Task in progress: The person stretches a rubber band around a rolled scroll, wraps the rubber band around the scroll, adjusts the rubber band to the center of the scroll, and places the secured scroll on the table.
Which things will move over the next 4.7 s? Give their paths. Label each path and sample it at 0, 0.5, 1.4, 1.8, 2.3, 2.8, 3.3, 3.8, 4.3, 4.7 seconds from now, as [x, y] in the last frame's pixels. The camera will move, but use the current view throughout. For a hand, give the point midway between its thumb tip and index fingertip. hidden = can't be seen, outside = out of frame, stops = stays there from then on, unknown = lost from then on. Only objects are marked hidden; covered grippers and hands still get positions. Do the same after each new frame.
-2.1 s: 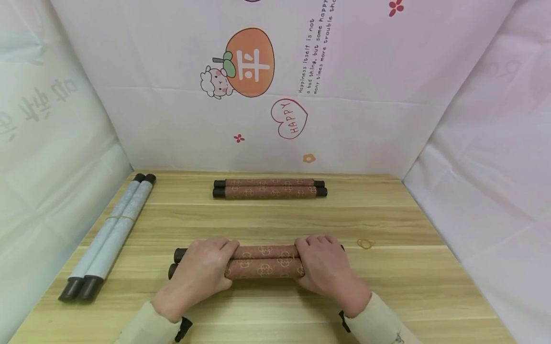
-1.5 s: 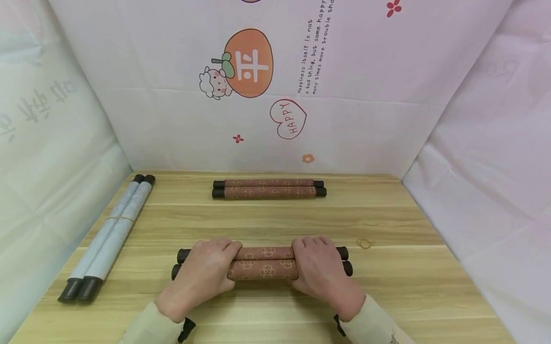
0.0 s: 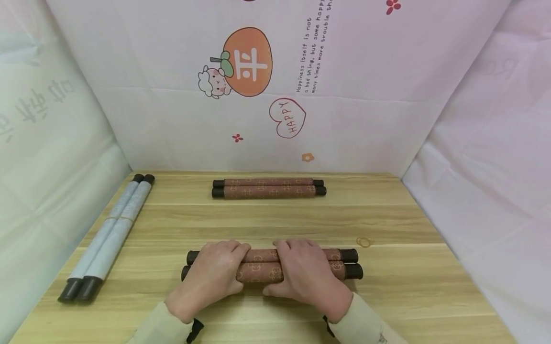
right hand: [277, 269] [301, 264] [301, 266] [296, 266] [287, 271] [280, 274] [275, 275] [291, 263] [289, 267] [280, 271]

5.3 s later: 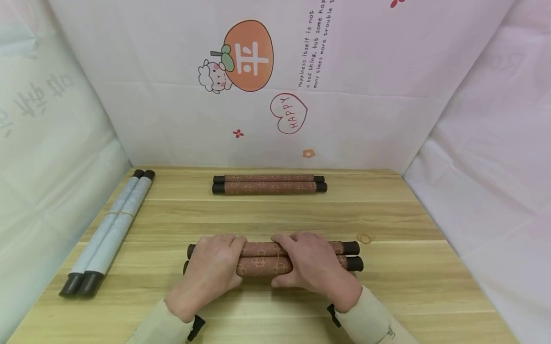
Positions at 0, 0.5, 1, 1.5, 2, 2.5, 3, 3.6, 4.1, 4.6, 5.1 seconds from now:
brown patterned rolled scroll: [273, 258] [272, 255] [273, 247] [271, 245] [260, 238] [247, 228] [227, 221] [186, 211] [158, 213] [144, 218] [139, 222]
thin yellow rubber band: [278, 258] [278, 251] [275, 242] [274, 240] [263, 235] [250, 225] [231, 218] [189, 207] [162, 205] [149, 207] [145, 209]
left hand: [244, 258] [243, 254] [246, 250] [248, 252] [243, 256] [232, 250] [208, 246] [178, 231] [156, 230] [143, 230] [139, 230]
right hand: [279, 260] [283, 250] [285, 249] [285, 247] [293, 245] [298, 246] [302, 244] [303, 242] [304, 244] stops

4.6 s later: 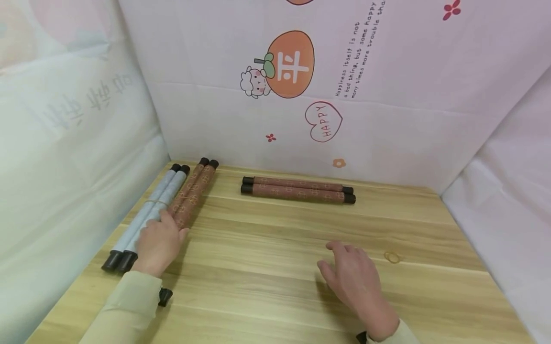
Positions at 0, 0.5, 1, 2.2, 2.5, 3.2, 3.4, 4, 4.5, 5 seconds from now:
left hand: [178, 222] [174, 222] [173, 222] [168, 227] [168, 227] [188, 226] [201, 227] [240, 232] [264, 244] [279, 254]
right hand: [329, 254] [331, 256] [331, 257] [331, 259] [331, 259] [332, 261] [333, 261] [335, 261] [358, 253] [398, 249]

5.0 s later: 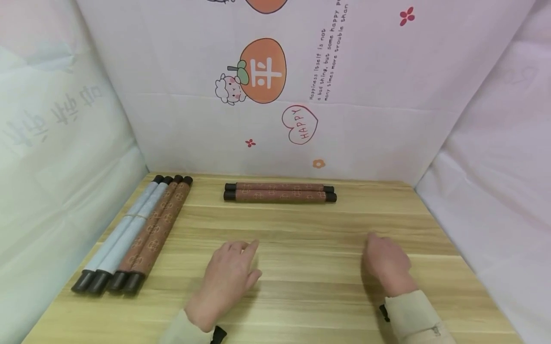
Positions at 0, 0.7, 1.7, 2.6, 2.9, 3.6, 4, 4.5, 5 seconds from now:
thin yellow rubber band: hidden hidden hidden [301, 256] [292, 260] [283, 265] [282, 260] [281, 257] [280, 255]
left hand: [264, 256] [270, 264] [278, 267] [288, 267] [290, 262] [288, 261] [283, 256] [277, 255] [273, 250]
right hand: [377, 242] [379, 250] [356, 248] [307, 253] [299, 257] [292, 259] [293, 257] [295, 256] [294, 252]

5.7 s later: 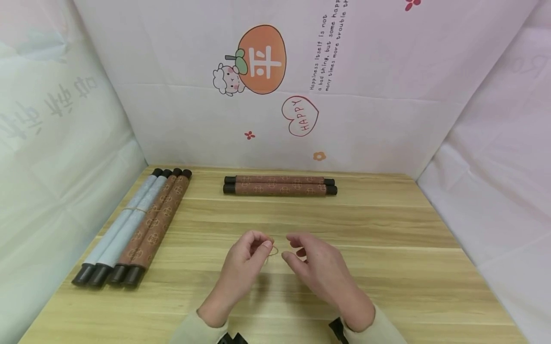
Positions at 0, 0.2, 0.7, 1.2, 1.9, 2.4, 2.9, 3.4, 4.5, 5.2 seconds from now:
thin yellow rubber band: [273, 249] [281, 260] [280, 249] [282, 249] [290, 252] [293, 237] [298, 233] [296, 236] [291, 239] [289, 240]
left hand: [277, 242] [283, 247] [281, 247] [280, 243] [291, 241] [305, 241] [287, 212] [276, 190] [274, 186] [271, 185]
right hand: [292, 246] [286, 241] [289, 247] [297, 237] [301, 245] [297, 236] [299, 231] [294, 234] [289, 238] [287, 238]

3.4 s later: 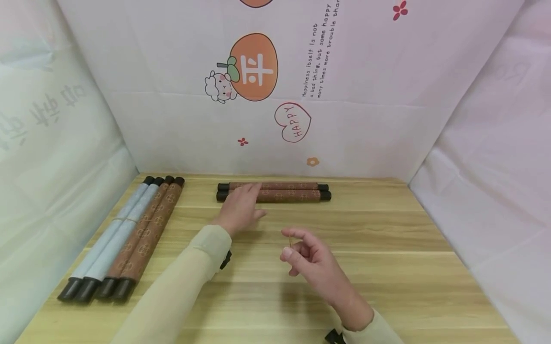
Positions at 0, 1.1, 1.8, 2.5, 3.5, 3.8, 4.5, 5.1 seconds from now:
brown patterned rolled scroll: [274, 192] [273, 192] [272, 194] [270, 202] [274, 208] [274, 210] [272, 214] [269, 219]
left hand: [269, 196] [268, 192] [265, 190] [263, 197] [284, 207] [285, 213] [283, 215] [281, 217]

